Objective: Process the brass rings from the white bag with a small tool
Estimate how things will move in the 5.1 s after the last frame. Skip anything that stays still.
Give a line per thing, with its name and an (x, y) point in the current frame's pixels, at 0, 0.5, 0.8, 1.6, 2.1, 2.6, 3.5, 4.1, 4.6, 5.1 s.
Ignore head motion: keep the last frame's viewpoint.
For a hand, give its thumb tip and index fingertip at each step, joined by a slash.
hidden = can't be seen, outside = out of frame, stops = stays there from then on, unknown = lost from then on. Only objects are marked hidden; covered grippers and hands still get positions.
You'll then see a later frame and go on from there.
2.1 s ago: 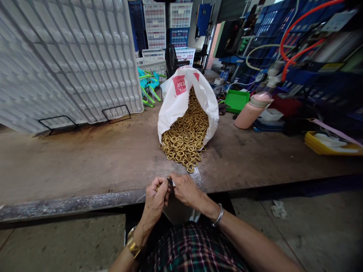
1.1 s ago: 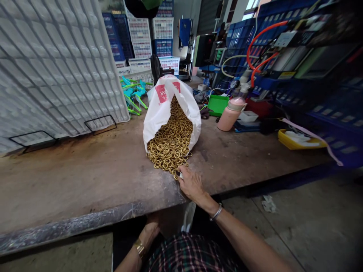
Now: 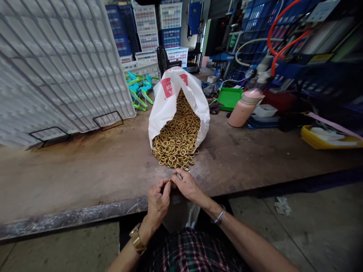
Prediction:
small trimming knife: (179, 176) (177, 177) (172, 185) (169, 185) (172, 179) (172, 179) (171, 180) (168, 185) (165, 189) (165, 190)
brass ring: (170, 181) (169, 182) (168, 183) (165, 186) (162, 188) stops
left hand: (171, 182)/(173, 183) (168, 181)/(169, 187) (167, 181)/(168, 186) (165, 185)/(166, 191) (158, 185)/(161, 191) (158, 187)/(156, 187) (161, 185)/(163, 189) (158, 186)/(159, 191) stops
right hand: (172, 175)/(172, 179) (171, 175)/(169, 180) (175, 186)/(171, 184) (174, 185)/(171, 182) (165, 181)/(164, 189) (165, 183)/(162, 184) (163, 180)/(165, 185) (168, 187)/(164, 188) (167, 190)/(164, 189) (168, 191)/(164, 189)

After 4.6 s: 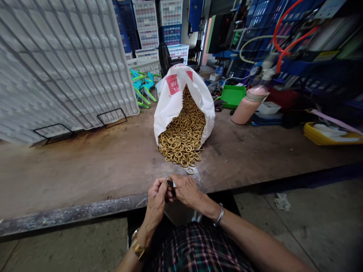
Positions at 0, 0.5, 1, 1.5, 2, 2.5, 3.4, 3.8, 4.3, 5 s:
small trimming knife: (172, 184) (172, 185) (183, 178) (190, 172) (189, 174) (188, 174) (179, 174) (182, 173) (183, 172) (177, 183)
brass ring: (169, 182) (168, 183) (170, 186) (164, 189) (164, 198) hidden hidden hidden hidden hidden
left hand: (168, 181)/(168, 185) (168, 181)/(169, 186) (168, 185)/(169, 191) (165, 184)/(164, 185) (167, 182)/(166, 184) (177, 186)/(178, 182) (174, 178)/(175, 186) (177, 179)/(177, 185) (176, 180)/(177, 185) (173, 179)/(172, 184)
right hand: (175, 185)/(171, 184) (175, 186)/(172, 185) (189, 181)/(183, 176) (190, 174)/(189, 167) (191, 176)/(189, 168) (177, 178)/(179, 179) (174, 175)/(174, 181) (175, 175)/(177, 182) (177, 174)/(180, 183) (181, 186)/(175, 185)

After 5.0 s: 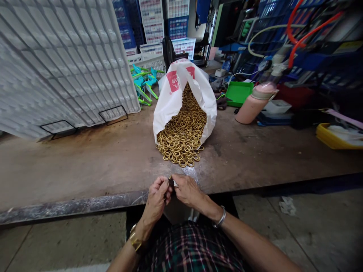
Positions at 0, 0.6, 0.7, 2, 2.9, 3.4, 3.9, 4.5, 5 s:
small trimming knife: (174, 183) (172, 184) (172, 184) (177, 156) (174, 174) (173, 174) (174, 174) (169, 182) (173, 164)
left hand: (168, 180)/(168, 184) (168, 180)/(168, 183) (168, 180)/(168, 184) (160, 177)/(160, 179) (165, 178)/(166, 183) (164, 180)/(165, 185) (162, 181)/(162, 186) (162, 180)/(163, 186) (159, 182)/(161, 187)
right hand: (177, 186)/(172, 185) (175, 184)/(171, 183) (174, 184)/(171, 183) (178, 158)/(175, 154) (167, 175)/(167, 178) (166, 173)/(166, 179) (169, 175)/(166, 178) (172, 184)/(168, 181) (177, 165)/(173, 159)

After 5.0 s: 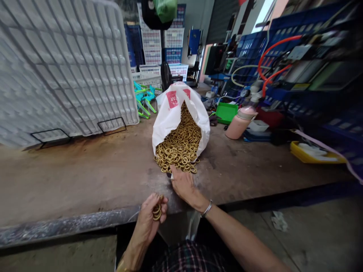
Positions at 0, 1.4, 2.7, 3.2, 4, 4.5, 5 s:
small trimming knife: (172, 176) (171, 185) (166, 195) (165, 194) (165, 169) (173, 178) (174, 183)
handful of brass rings: (157, 211) hidden hidden hidden (148, 214) (149, 203) hidden
brass ring: hidden hidden hidden hidden hidden (165, 184) (166, 191)
left hand: (160, 194)/(161, 199) (163, 190)/(165, 194) (163, 191)/(163, 197) (160, 194)/(160, 201) (150, 198)/(153, 201) (159, 193)/(159, 191) (167, 194)/(169, 196)
right hand: (175, 177)/(171, 171) (164, 185)/(165, 191) (170, 197)/(165, 195) (168, 197)/(165, 193) (168, 170)/(167, 167) (168, 181)/(169, 185) (168, 189)/(169, 192)

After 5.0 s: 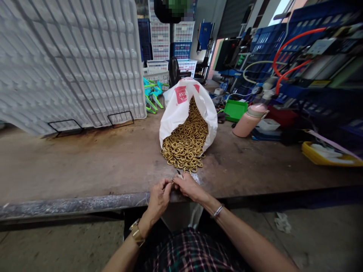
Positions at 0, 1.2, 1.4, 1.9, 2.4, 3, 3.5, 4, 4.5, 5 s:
small trimming knife: (180, 175) (177, 175) (178, 175) (173, 184) (172, 184) (174, 166) (181, 168) (183, 169) (181, 173) (178, 177)
handful of brass rings: hidden (167, 193) (167, 193) (166, 193) (166, 194) (162, 201) (162, 193) hidden hidden hidden
left hand: (173, 184)/(175, 186) (172, 179)/(171, 184) (172, 179)/(171, 184) (171, 179)/(169, 184) (170, 180)/(169, 185) (166, 185)/(166, 191) (164, 179)/(164, 183) (170, 179)/(169, 173) (170, 181)/(172, 184) (170, 181)/(170, 188)
right hand: (174, 179)/(175, 182) (171, 175)/(173, 183) (172, 175)/(174, 183) (177, 185)/(172, 184) (177, 184)/(173, 182) (178, 167)/(177, 165) (180, 168)/(177, 168) (175, 175)/(175, 172) (172, 174)/(174, 177) (171, 179)/(173, 183)

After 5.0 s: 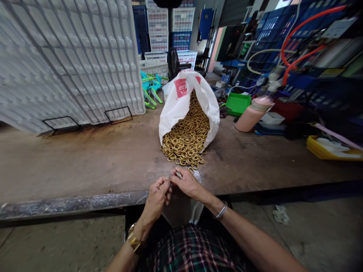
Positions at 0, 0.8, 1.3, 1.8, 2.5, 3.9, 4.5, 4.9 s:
small trimming knife: (179, 175) (173, 183) (173, 182) (172, 184) (176, 164) (174, 176) (182, 178) (183, 179)
handful of brass rings: hidden hidden hidden hidden (161, 198) hidden hidden (175, 201)
brass ring: hidden hidden hidden hidden hidden (169, 177) (174, 182) (176, 184)
left hand: (171, 179)/(171, 186) (168, 179)/(168, 183) (169, 179)/(168, 185) (169, 180)/(169, 186) (164, 182)/(165, 185) (167, 176)/(168, 179) (175, 182)/(175, 186) (177, 184)/(177, 191)
right hand: (171, 177)/(174, 180) (178, 185)/(172, 182) (178, 185)/(173, 181) (176, 185)/(172, 183) (180, 164)/(178, 163) (173, 178)/(170, 176) (174, 176)/(176, 184) (175, 179)/(177, 185)

